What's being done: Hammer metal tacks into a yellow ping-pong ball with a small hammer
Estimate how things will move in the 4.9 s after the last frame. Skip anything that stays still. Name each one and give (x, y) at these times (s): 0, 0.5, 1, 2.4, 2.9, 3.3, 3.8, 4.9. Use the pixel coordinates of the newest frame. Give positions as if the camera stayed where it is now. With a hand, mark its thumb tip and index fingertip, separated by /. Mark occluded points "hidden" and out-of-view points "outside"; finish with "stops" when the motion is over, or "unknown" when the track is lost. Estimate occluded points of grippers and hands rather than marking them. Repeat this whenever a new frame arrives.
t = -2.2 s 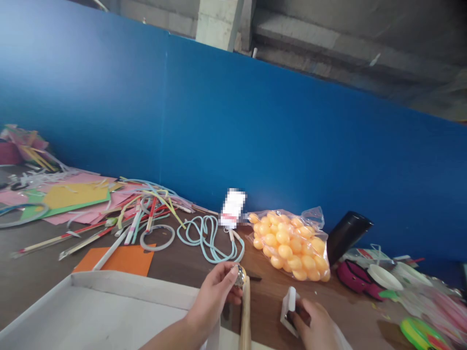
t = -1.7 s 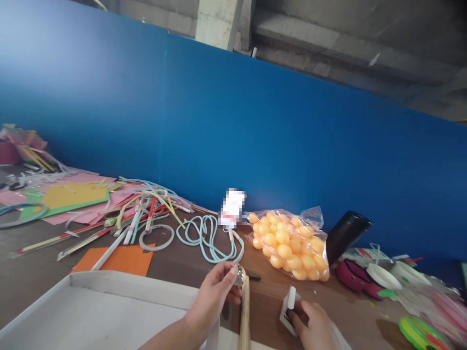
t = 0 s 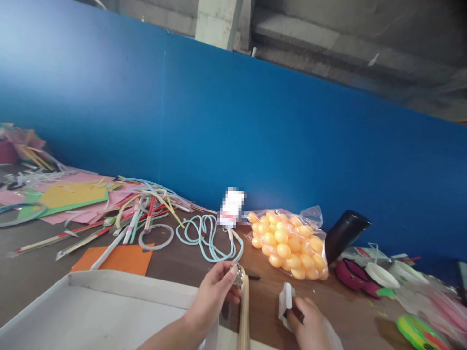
yellow ping-pong ball studded with tacks: (239, 275) (238, 274) (239, 275) (226, 259) (224, 258) (226, 258) stops
small metal tack: hidden (305, 290) (258, 290) (239, 289) hidden hidden hidden hidden
left hand: (238, 265)/(240, 270) (238, 265)/(240, 269) (237, 266)/(238, 268) (224, 257)/(224, 250) (223, 254)/(223, 249) (224, 254)/(224, 250) stops
right hand: (290, 308)/(285, 311) (309, 293)/(308, 291) (258, 290)/(261, 294) (244, 293)/(237, 290) (218, 305)/(208, 301) (222, 307)/(206, 303) (221, 304)/(205, 302) (233, 300)/(230, 304)

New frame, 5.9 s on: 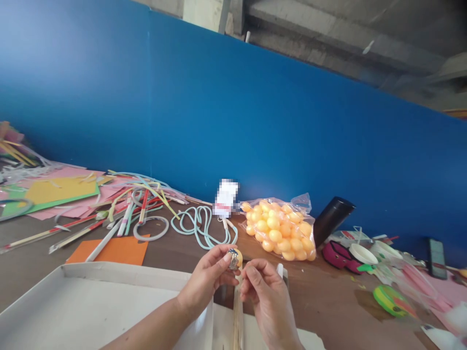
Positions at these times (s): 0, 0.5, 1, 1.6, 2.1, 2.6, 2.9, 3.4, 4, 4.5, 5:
left hand: (231, 255)/(237, 250) (234, 259)/(239, 250) (235, 262)/(241, 252) (236, 263)/(242, 252) (237, 263)/(242, 252) (236, 263)/(242, 252) (237, 263)/(242, 253) (237, 264)/(242, 253) (239, 267)/(244, 255) (238, 264)/(243, 255) (237, 262)/(242, 254)

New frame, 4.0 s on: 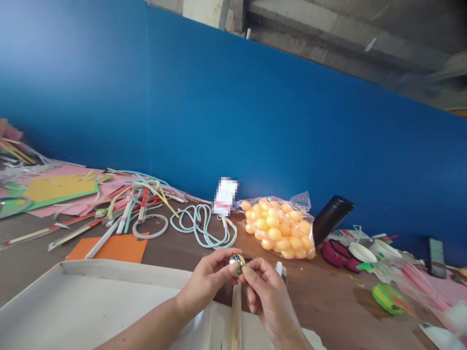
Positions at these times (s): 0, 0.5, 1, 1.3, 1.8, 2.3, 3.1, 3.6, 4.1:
yellow ping-pong ball studded with tacks: (237, 263) (237, 264) (236, 264) (236, 263) (237, 264) (235, 264) (235, 265) (235, 261) (229, 254)
left hand: (238, 265)/(242, 253) (236, 262)/(241, 253) (235, 260)/(240, 252) (235, 260)/(240, 252) (234, 258)/(241, 251) (233, 255)/(245, 260) (232, 254)/(243, 257) (230, 252)/(239, 251) (227, 250)/(232, 245)
right hand: (245, 264)/(248, 273) (247, 262)/(249, 271) (248, 260)/(246, 269) (243, 261)/(244, 265) (245, 262)/(242, 259) (238, 275)/(237, 251) (234, 275)/(237, 251) (242, 269)/(245, 247) (239, 306)/(237, 271)

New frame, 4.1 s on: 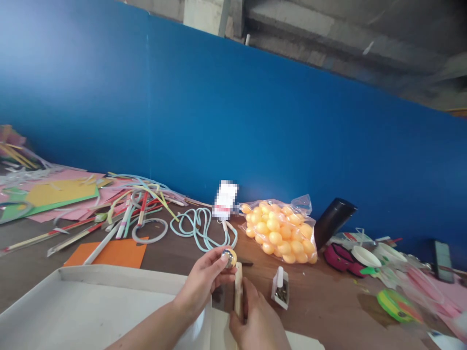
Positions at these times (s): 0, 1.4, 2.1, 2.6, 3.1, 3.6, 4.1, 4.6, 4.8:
yellow ping-pong ball studded with tacks: (229, 259) (221, 250) stops
small wooden-handled hammer: (239, 299) (248, 283) (250, 284) (243, 285) stops
left hand: (227, 255)/(231, 250) (224, 247)/(223, 241) stops
right hand: (239, 313)/(237, 277) (253, 304)/(251, 274) (253, 304)/(252, 274) (251, 307)/(248, 277) (251, 307)/(252, 277) (251, 306)/(250, 276) stops

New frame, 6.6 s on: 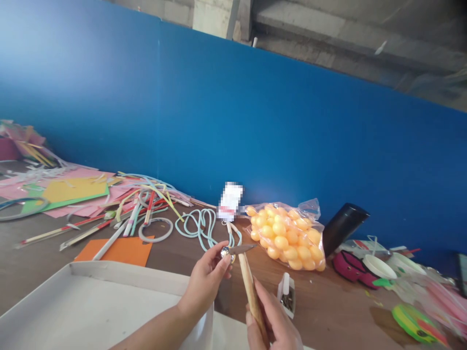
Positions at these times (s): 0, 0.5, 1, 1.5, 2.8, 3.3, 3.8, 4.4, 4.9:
small wooden-handled hammer: (250, 291) (250, 291) (251, 290) (253, 290) (239, 298) hidden hidden (230, 308) (230, 308)
left hand: (230, 254)/(229, 243) (230, 255)/(228, 246) (232, 256)/(230, 248) (232, 258)/(231, 250) (234, 261)/(233, 252) (234, 261)/(233, 252) (235, 260)/(234, 250) (235, 264)/(234, 253) (235, 264)/(235, 254)
right hand: (255, 313)/(254, 281) (255, 314)/(254, 282) (254, 311)/(255, 280) (255, 311)/(256, 280) (248, 328)/(241, 288) unknown

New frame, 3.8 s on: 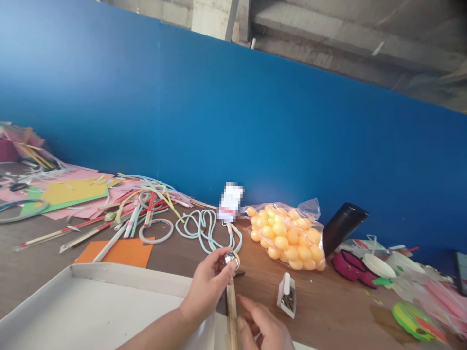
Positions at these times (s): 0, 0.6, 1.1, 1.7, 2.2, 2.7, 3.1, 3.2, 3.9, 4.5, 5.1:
yellow ping-pong ball studded with tacks: (232, 262) (233, 262) (233, 263) (234, 262) (233, 260) (233, 262) (237, 264) (237, 265) stops
small metal tack: hidden hidden hidden (299, 279) (261, 250) (252, 269) (248, 273) (253, 273) (248, 274) (243, 276) (242, 276)
left hand: (236, 261)/(235, 251) (236, 264)/(235, 253) (236, 265)/(235, 254) (236, 264)/(235, 254) (236, 261)/(235, 252) (237, 263)/(236, 253) (237, 262)/(240, 254) (237, 263)/(241, 254) (236, 261)/(242, 257) (237, 263)/(244, 264) (239, 263)/(244, 267)

